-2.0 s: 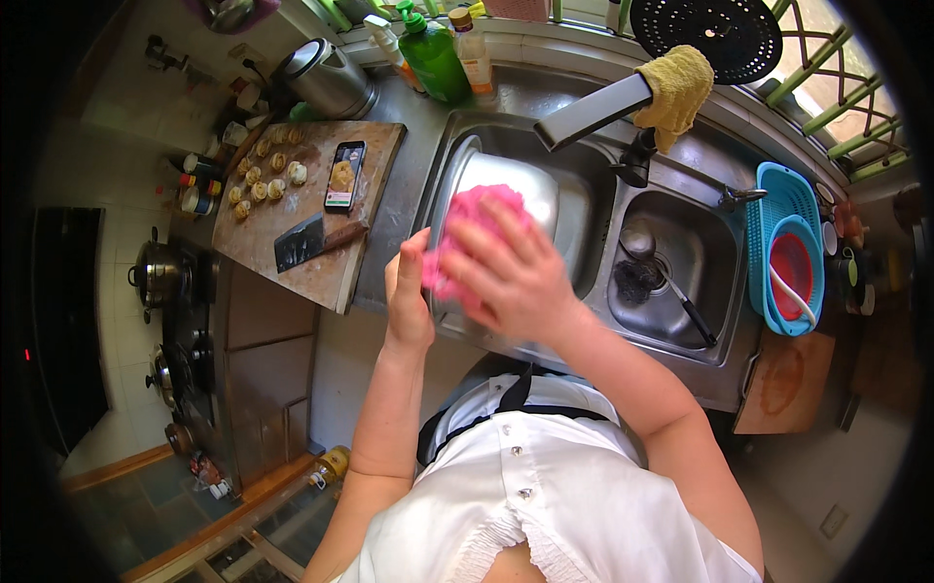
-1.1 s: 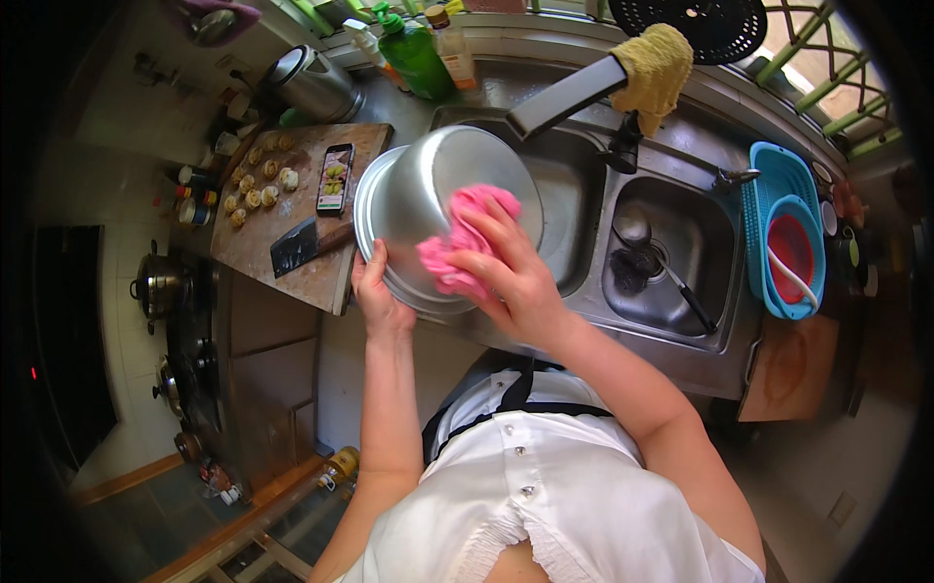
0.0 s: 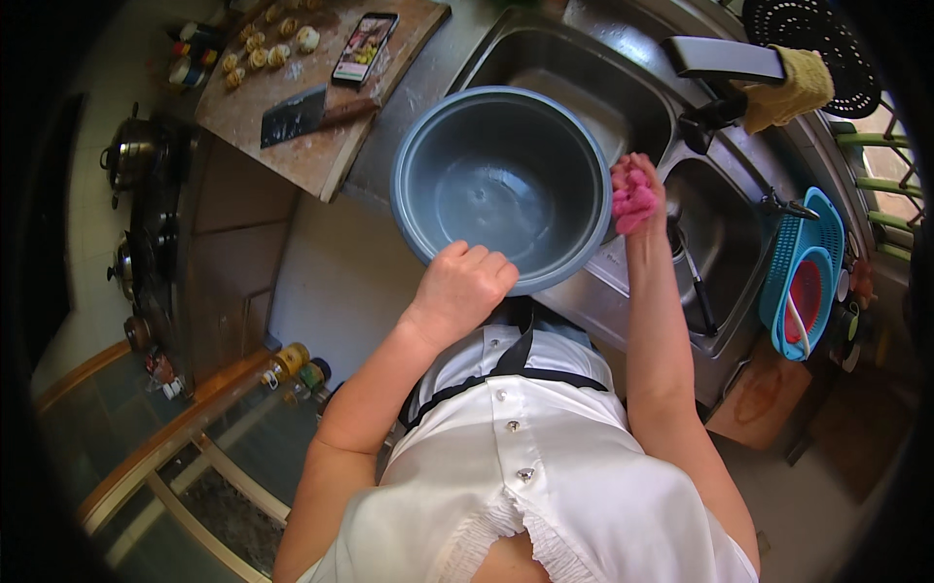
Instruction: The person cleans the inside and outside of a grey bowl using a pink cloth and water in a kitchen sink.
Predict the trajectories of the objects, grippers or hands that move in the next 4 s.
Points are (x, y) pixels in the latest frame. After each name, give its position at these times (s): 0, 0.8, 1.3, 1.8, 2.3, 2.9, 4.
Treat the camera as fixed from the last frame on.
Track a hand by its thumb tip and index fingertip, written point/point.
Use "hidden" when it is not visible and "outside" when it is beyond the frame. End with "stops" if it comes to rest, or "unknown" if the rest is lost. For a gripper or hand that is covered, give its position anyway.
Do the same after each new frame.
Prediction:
grey metal bowl: (501, 189) (500, 202) (491, 207) (488, 219) (484, 220) (484, 222) (492, 221)
pink cloth: (632, 197) (615, 182) (644, 166) (600, 164) (595, 170) (596, 168) (651, 165)
left hand: (494, 281)/(497, 280) (487, 293)/(478, 279) (449, 279)/(388, 245) (485, 250)/(482, 194) (487, 238)/(487, 185) (485, 235)/(487, 192) (422, 192)/(409, 167)
right hand: (635, 156)/(635, 161) (635, 133)/(622, 146) (670, 153)/(649, 141) (582, 159)/(602, 135) (576, 170)/(596, 145) (576, 171)/(599, 145) (508, 188)/(520, 180)

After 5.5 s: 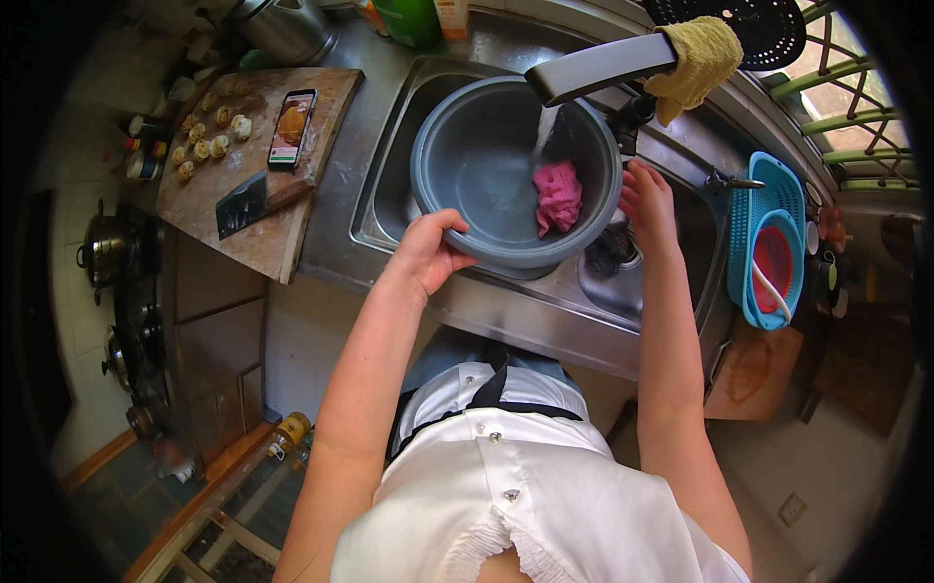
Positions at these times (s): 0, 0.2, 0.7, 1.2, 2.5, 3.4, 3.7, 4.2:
grey metal bowl: (515, 172) (529, 182) (517, 182) (509, 185) (511, 206) (360, 248) (350, 243) (357, 248)
pink cloth: (556, 195) (556, 195) (556, 195) (556, 195) (556, 195) (336, 291) (321, 260) (353, 259)
left hand: (462, 221)/(468, 218) (473, 230)/(479, 227) (466, 234)/(468, 233) (461, 237)/(463, 236) (474, 270)/(483, 257) (332, 298)/(338, 287) stops
right hand: (632, 161)/(627, 162) (638, 175)/(634, 169) (628, 172)/(621, 165) (625, 176)/(618, 170) (620, 132)/(610, 131) (380, 294)/(362, 280) (360, 275)/(344, 248) (397, 260)/(412, 247)

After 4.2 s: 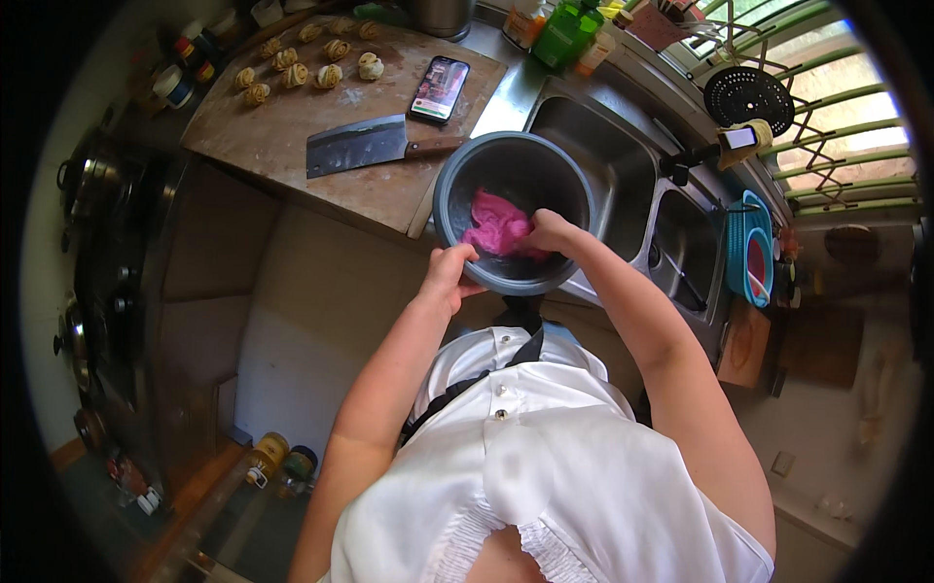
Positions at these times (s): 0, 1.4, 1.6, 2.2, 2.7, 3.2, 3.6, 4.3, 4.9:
grey metal bowl: (515, 213) (510, 216) (500, 216) (489, 220) (512, 222) (521, 215) (523, 212) stops
pink cloth: (499, 224) (486, 227) (486, 225) (478, 227) (491, 215) (510, 238) (472, 221) (506, 254) (479, 197)
left hand: (475, 254)/(473, 247) (446, 209)/(436, 202) (432, 210)/(420, 206) (425, 214)/(414, 209) (445, 218)/(432, 216) (455, 213)/(441, 210) (456, 211)/(434, 208) (457, 215)/(438, 206) (459, 223)/(445, 213)
right hand: (517, 237)/(527, 229) (536, 261)/(536, 253) (481, 276)/(483, 278) (439, 226)/(423, 219) (485, 278)/(474, 267) (528, 257)/(508, 214) (492, 207)/(486, 201) (526, 272)/(517, 260) (477, 187)/(469, 180)

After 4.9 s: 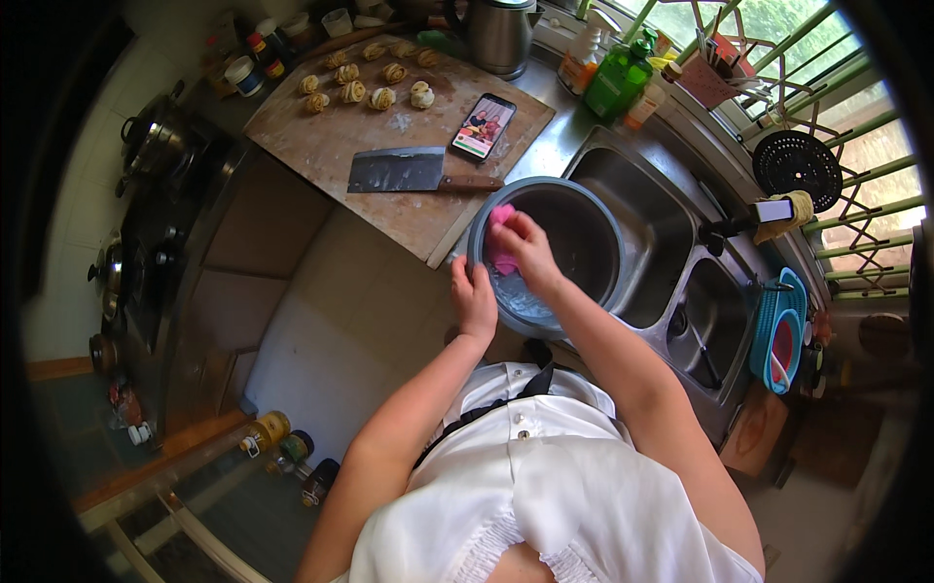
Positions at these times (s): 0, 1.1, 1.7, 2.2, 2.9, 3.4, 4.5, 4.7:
grey metal bowl: (546, 257) (538, 267) (529, 245) stops
left hand: (477, 261)/(467, 249) (483, 239)/(472, 237) (472, 215)/(459, 202) stops
right hand: (498, 229)/(494, 221) (507, 246)/(515, 240) (537, 146)/(547, 146) (525, 123)/(515, 114) (536, 131)/(529, 115) (522, 125)/(513, 114) stops

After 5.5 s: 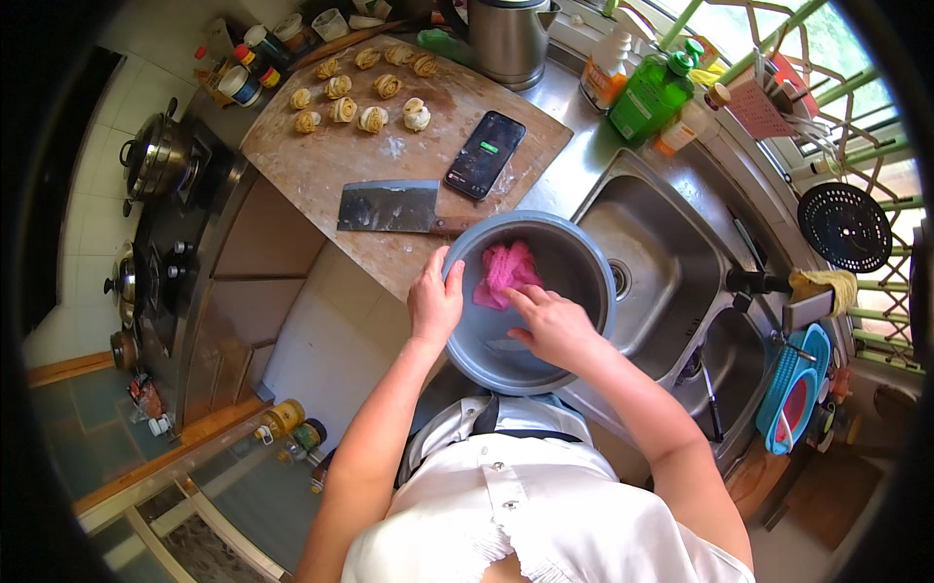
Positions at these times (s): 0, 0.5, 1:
pink cloth: (506, 273) (509, 270) (534, 326)
left hand: (460, 263)/(449, 249) (456, 279)/(451, 273) (460, 289)/(456, 285)
right hand: (521, 324)/(516, 285) (515, 325)/(516, 277) (518, 362)/(521, 346)

